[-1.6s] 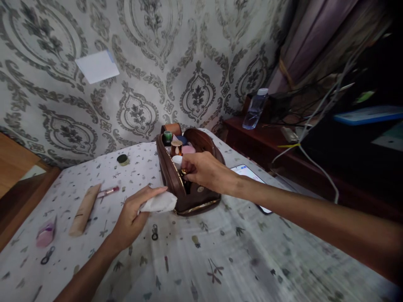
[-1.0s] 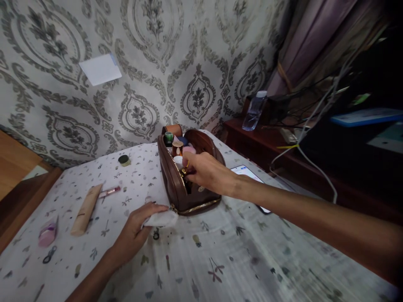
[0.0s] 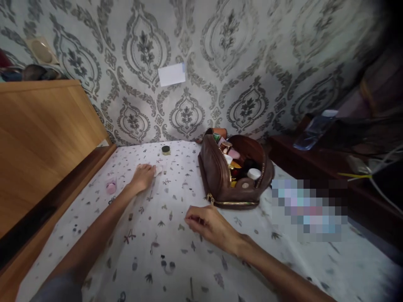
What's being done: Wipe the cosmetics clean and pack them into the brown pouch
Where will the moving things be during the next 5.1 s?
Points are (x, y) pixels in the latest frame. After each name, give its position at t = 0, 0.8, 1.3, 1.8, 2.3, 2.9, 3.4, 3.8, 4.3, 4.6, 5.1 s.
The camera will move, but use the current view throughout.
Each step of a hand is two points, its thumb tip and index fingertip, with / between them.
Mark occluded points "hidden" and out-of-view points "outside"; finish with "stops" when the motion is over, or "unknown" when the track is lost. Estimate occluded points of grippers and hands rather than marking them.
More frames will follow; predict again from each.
white wipe: hidden (181, 208) (171, 215) (168, 213) (184, 220) (186, 217) (183, 215) (171, 221) (177, 231) (183, 232) (202, 205)
red lip gloss tube: hidden hidden hidden (177, 209) (194, 201) (196, 202) (187, 204) (178, 220) (183, 217) (196, 204) (258, 178)
left hand: (153, 172)/(156, 169) (187, 204)/(186, 196) (176, 197)/(174, 203) (171, 193)/(174, 188) (190, 214)/(193, 200) (190, 220)/(184, 215) (183, 212)/(181, 195) (177, 201)/(174, 213) (175, 201)/(177, 193) (183, 206)/(187, 201) (211, 196)/(215, 195)
right hand: (188, 219)/(189, 228) (185, 212)/(178, 210) (173, 235)/(173, 213) (176, 226)/(175, 220) (187, 213)/(186, 210) (188, 210)/(186, 215) (180, 222)/(179, 215) (172, 235)/(177, 230) (178, 224)/(184, 220) (188, 217)/(193, 213) (260, 189)/(259, 187)

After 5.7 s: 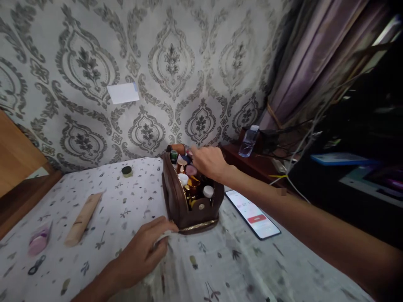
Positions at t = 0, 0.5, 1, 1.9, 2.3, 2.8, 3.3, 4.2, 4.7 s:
white wipe: (164, 237) (148, 244) (87, 240) (20, 243) (65, 252) (139, 267) (138, 264) (106, 274) (87, 275)
pink and white cream tube: (40, 240) (40, 240) (40, 240) (38, 231) (137, 241) (144, 231) (132, 238) (119, 274) (117, 264)
left hand: (165, 238)/(180, 235) (148, 247)/(162, 242) (78, 230)/(90, 218) (35, 237)/(36, 225) (132, 270)/(136, 239) (126, 278)/(143, 266) (128, 261)/(139, 253) (114, 247)/(115, 245) (80, 235)/(82, 255)
right hand: (192, 158)/(194, 154) (204, 153)/(206, 158) (180, 162)/(185, 165) (115, 275)/(110, 276) (136, 250)/(132, 236) (144, 250)/(145, 238) (136, 256)/(134, 252) outside/(113, 282) (119, 285)/(127, 267)

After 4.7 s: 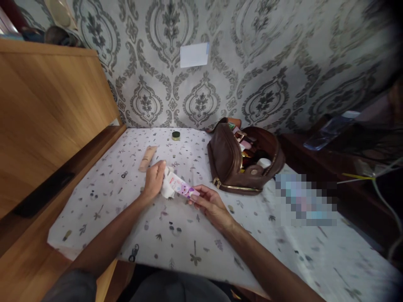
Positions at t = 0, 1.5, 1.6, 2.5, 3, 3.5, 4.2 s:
white wipe: (167, 185) (164, 173) (166, 173) (186, 175) (201, 193) (191, 180) (197, 188)
pink and white cream tube: (183, 188) (183, 182) (188, 177) (186, 191) (194, 173) (187, 197) (191, 171)
left hand: (164, 161)/(162, 175) (152, 156)/(162, 164) unknown
right hand: (190, 196)/(190, 192) (190, 193)/(189, 193) (193, 190)/(192, 190) (188, 193)/(188, 194) (193, 196)/(195, 182) (189, 197)/(186, 204) (196, 190)/(193, 191)

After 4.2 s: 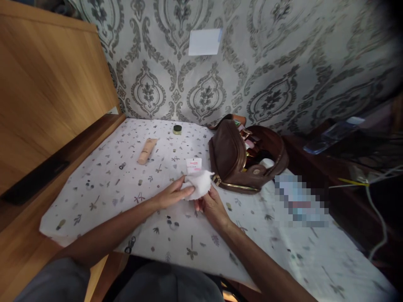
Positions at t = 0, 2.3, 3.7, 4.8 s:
white wipe: (199, 184) (262, 131) (251, 148) (242, 150)
pink and white cream tube: (195, 167) (282, 124) (262, 156) (256, 161)
left hand: (197, 188)/(198, 183) (281, 131)/(281, 131) (255, 148)/(258, 151) (241, 150)/(240, 147)
right hand: (197, 186)/(194, 187) (312, 128)/(300, 126) (271, 152)/(265, 151) (284, 152)/(272, 156)

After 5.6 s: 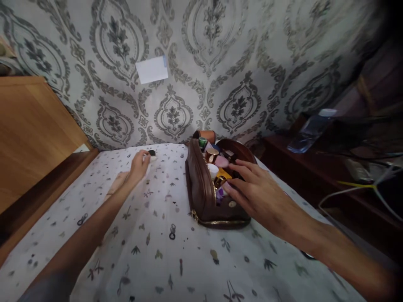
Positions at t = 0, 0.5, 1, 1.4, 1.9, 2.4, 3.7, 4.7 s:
white wipe: (145, 157) (150, 174) (156, 195) (154, 217) (158, 222) (145, 214) (148, 235) (143, 219)
small green jar with black lid: (152, 154) (157, 173) (164, 194) (170, 214) (172, 217) (164, 214) (169, 214) (161, 216)
left hand: (149, 156)/(150, 155) (156, 158)/(154, 150) (158, 200)/(159, 192) (155, 220)/(157, 217) (151, 222)/(160, 214) (144, 211)/(152, 206) (154, 232)/(152, 233) (140, 209)/(152, 202)
right hand: (224, 183)/(225, 188) (221, 224)/(210, 222) (163, 234)/(160, 214) (155, 229)/(157, 219) (152, 229)/(156, 218) (148, 236)/(150, 216) (154, 235)/(150, 220) (139, 245)/(149, 211)

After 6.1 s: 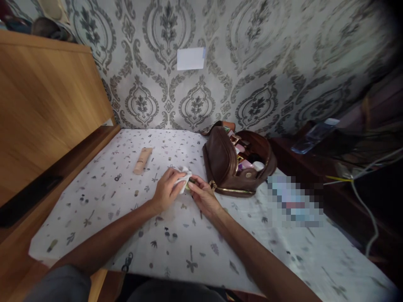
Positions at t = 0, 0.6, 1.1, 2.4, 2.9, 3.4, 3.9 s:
white wipe: (184, 179) (176, 183) (176, 184) (182, 192) (180, 189) (175, 182) (177, 180)
small green jar with black lid: (190, 184) (186, 180) (185, 182) (193, 177) (191, 180) (178, 189) (184, 182)
left hand: (183, 180)/(187, 176) (176, 171)/(181, 175) (178, 171)/(180, 178) (186, 183)/(183, 187) (183, 182)/(183, 181) (178, 172)/(177, 180) (178, 176)/(180, 172)
right hand: (188, 183)/(188, 175) (190, 183)/(188, 172) (188, 186)/(188, 175) (189, 184)/(199, 176) (190, 188)/(191, 178) (179, 201)/(182, 184) (187, 186)/(188, 181)

